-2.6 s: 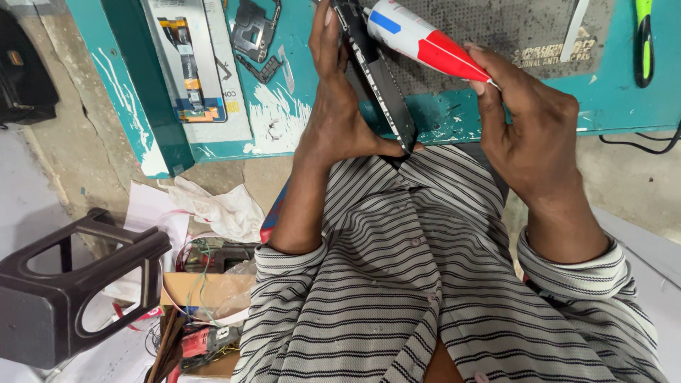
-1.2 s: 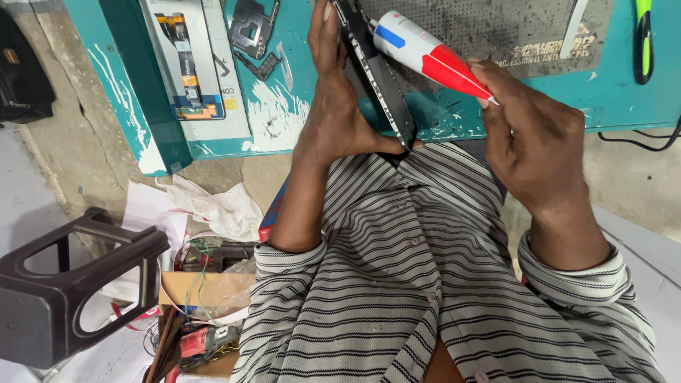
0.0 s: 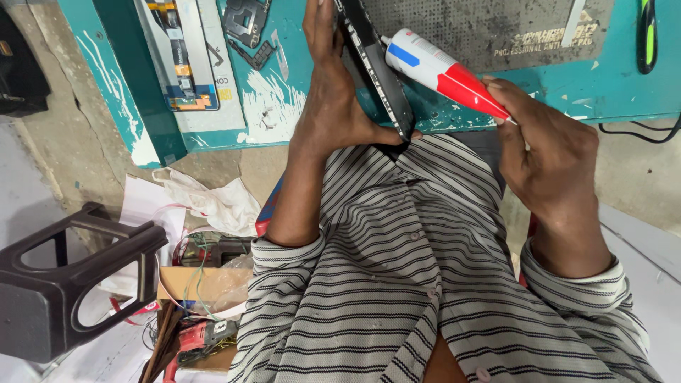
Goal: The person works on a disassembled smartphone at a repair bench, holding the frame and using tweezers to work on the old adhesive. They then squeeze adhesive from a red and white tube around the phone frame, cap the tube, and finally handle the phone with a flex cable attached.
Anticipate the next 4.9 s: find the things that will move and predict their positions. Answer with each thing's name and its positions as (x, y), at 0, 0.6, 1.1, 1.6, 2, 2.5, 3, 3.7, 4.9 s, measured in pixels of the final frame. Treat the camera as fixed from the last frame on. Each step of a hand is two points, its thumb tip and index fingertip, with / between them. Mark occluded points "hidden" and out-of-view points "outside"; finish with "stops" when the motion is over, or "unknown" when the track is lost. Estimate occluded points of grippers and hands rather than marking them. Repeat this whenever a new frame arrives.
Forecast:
red and white adhesive tube: (442, 73) (449, 90) (459, 110) (472, 101) (460, 90) (455, 87) (456, 89) (466, 97) (478, 111)
left hand: (412, 137)/(320, 6) (413, 134)/(321, 4) (412, 132)/(320, 4) (408, 115)/(317, 8) (414, 116)/(313, 13) (412, 119)/(313, 13) (409, 117)/(315, 9) (411, 116)/(321, 8) (404, 112)/(312, 11)
right hand: (507, 113)/(498, 80) (510, 128)/(503, 98) (523, 150)/(513, 121) (527, 133)/(529, 112) (519, 121)/(519, 98) (524, 124)/(515, 98) (525, 126)/(514, 100) (537, 129)/(524, 107) (546, 141)/(533, 119)

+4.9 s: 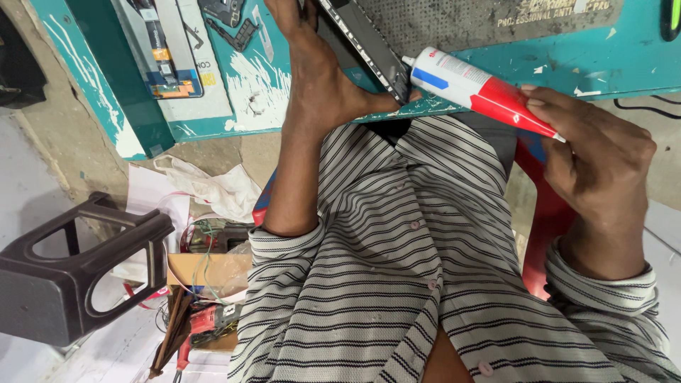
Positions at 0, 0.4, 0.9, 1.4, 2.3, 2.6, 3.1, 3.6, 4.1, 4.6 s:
black smartphone frame: (362, 38) (361, 39) (359, 39) (377, 68) (383, 45) (306, 73) (321, 47) (324, 50) (330, 49) (332, 49)
red and white adhesive tube: (478, 91) (481, 96) (490, 108) outside outside outside (470, 26) (435, 30) (431, 28) (438, 39)
left hand: (400, 95)/outside (398, 95)/outside (395, 94)/outside (438, 99)/(323, 72) (294, 102)/(392, 3) (281, 161)/(287, 7) (361, 131)/outside (372, 137)/(279, 5) (390, 135)/(288, 11) (389, 136)/(293, 3)
right hand: (551, 123)/(537, 100) (552, 124)/(540, 101) (570, 136)/(562, 113) (563, 27)/outside outside outside (528, 71)/(538, 39) (491, 63)/(500, 36) (493, 62)/(493, 39) (502, 74)/(499, 50)

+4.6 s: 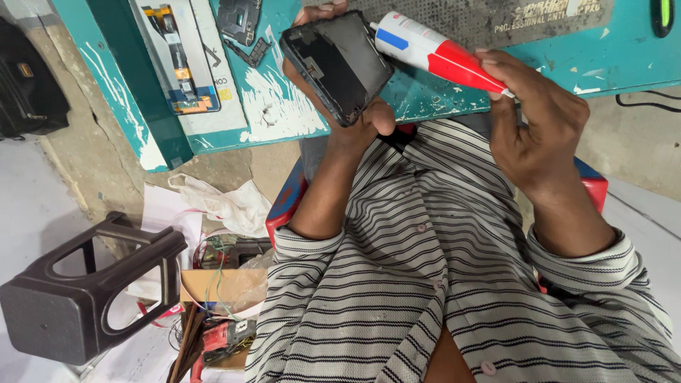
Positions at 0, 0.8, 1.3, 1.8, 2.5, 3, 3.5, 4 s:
black smartphone frame: (337, 67) (331, 66) (328, 63) (385, 64) (351, 88) (388, 69) (394, 43) (417, 33)
red and white adhesive tube: (434, 53) (450, 81) (483, 90) (485, 4) outside outside outside outside
left hand: (393, 143)/(301, 28) (386, 143)/(294, 33) (375, 136)/(289, 24) (442, 99)/(365, 51) (330, 157)/(336, 58) (420, 157)/(360, 55) (400, 104)/(301, 6) (431, 131)/outside
right hand: (497, 82)/(491, 60) (518, 112)/(509, 88) (550, 103)/(548, 85) (521, 53)/(511, 33) (453, 31)/(439, 3) (469, 20)/outside (466, 10)/outside outside

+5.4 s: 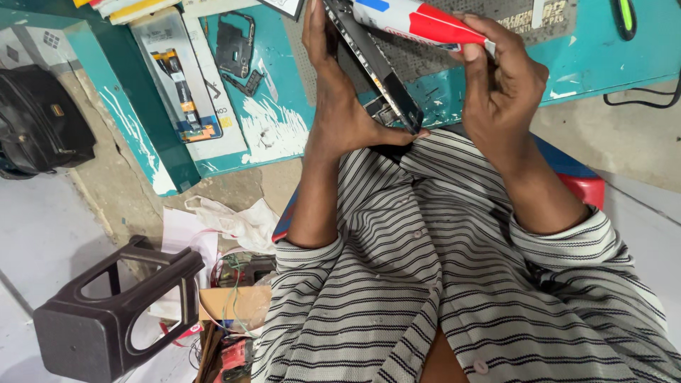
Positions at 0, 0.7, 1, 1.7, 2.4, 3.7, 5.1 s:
red and white adhesive tube: (415, 20) (409, 22) (411, 20) (416, 24) (427, 41) (447, 72) (458, 95)
left hand: (428, 136)/(313, 12) (430, 135)/(317, 13) (427, 132)/(316, 17) (424, 130)/(311, 17) (421, 130)/(307, 17) (417, 127)/(302, 18) (412, 131)/(309, 20)
right hand: (469, 46)/(472, 21) (468, 47)/(465, 25) (472, 38)/(469, 15) (481, 42)/(475, 23) (487, 58)/(482, 41) (506, 88)/(504, 73) (520, 111)/(516, 95)

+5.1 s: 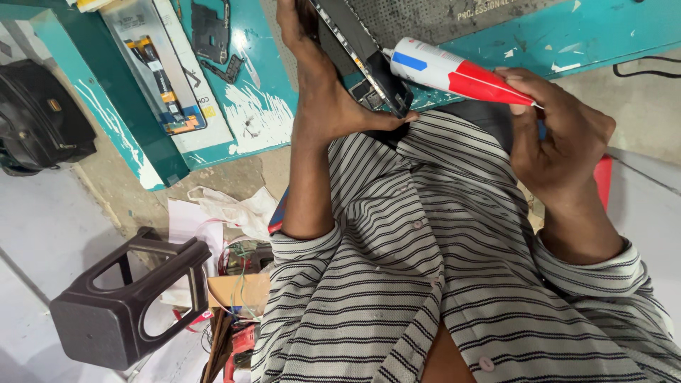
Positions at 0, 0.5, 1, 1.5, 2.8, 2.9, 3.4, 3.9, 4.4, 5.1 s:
black smartphone frame: (356, 46) (354, 46) (350, 45) (349, 45) (347, 51) (347, 51) (346, 50) (344, 49) (343, 49) (346, 43)
red and white adhesive tube: (454, 76) (460, 85) (468, 99) (471, 102) (474, 113) (474, 113) (479, 117) (480, 119) (478, 113) (510, 96)
left hand: (408, 116)/outside (407, 118)/outside (406, 116)/(289, 1) (400, 114)/(311, 1) (394, 117)/(310, 9) (395, 116)/(309, 10) (392, 115)/(306, 7) (387, 116)/(304, 5) (389, 116)/(303, 6) (392, 116)/(303, 23)
right hand: (522, 91)/(518, 74) (528, 105)/(522, 87) (531, 117)/(530, 100) (530, 119)/(532, 105) (532, 129)/(532, 114) (536, 130)/(534, 115) (542, 130)/(541, 118) (537, 126)/(541, 116) (532, 123)/(536, 113) (575, 117)/(580, 103)

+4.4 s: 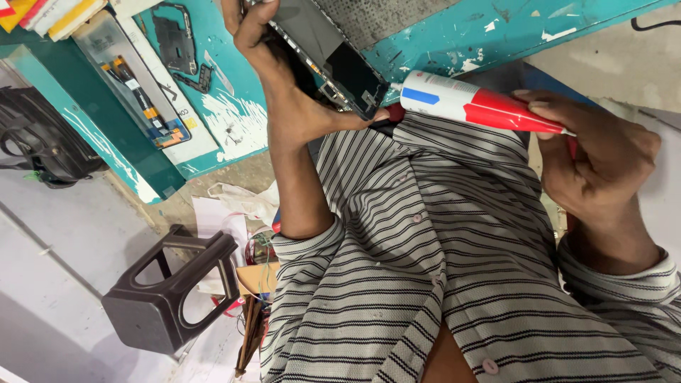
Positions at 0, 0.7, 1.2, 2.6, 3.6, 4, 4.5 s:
black smartphone frame: (319, 49) (323, 42) (323, 44) (331, 42) (337, 29) (336, 30) (333, 16)
red and white adhesive tube: (473, 105) (509, 82) (488, 126) (493, 121) (503, 119) (505, 117) (622, 34)
left hand: (381, 112)/(267, 12) (383, 113)/(272, 28) (382, 117)/(273, 32) (379, 114)/(277, 28) (399, 96)/(283, 19) (397, 92)/(283, 21) (403, 82)/outside
right hand: (536, 111)/(539, 100) (587, 101)/(592, 86) (561, 130)/(570, 114) (565, 124)/(571, 113) (582, 126)/(586, 115) (579, 124)/(587, 115) outside/(671, 48)

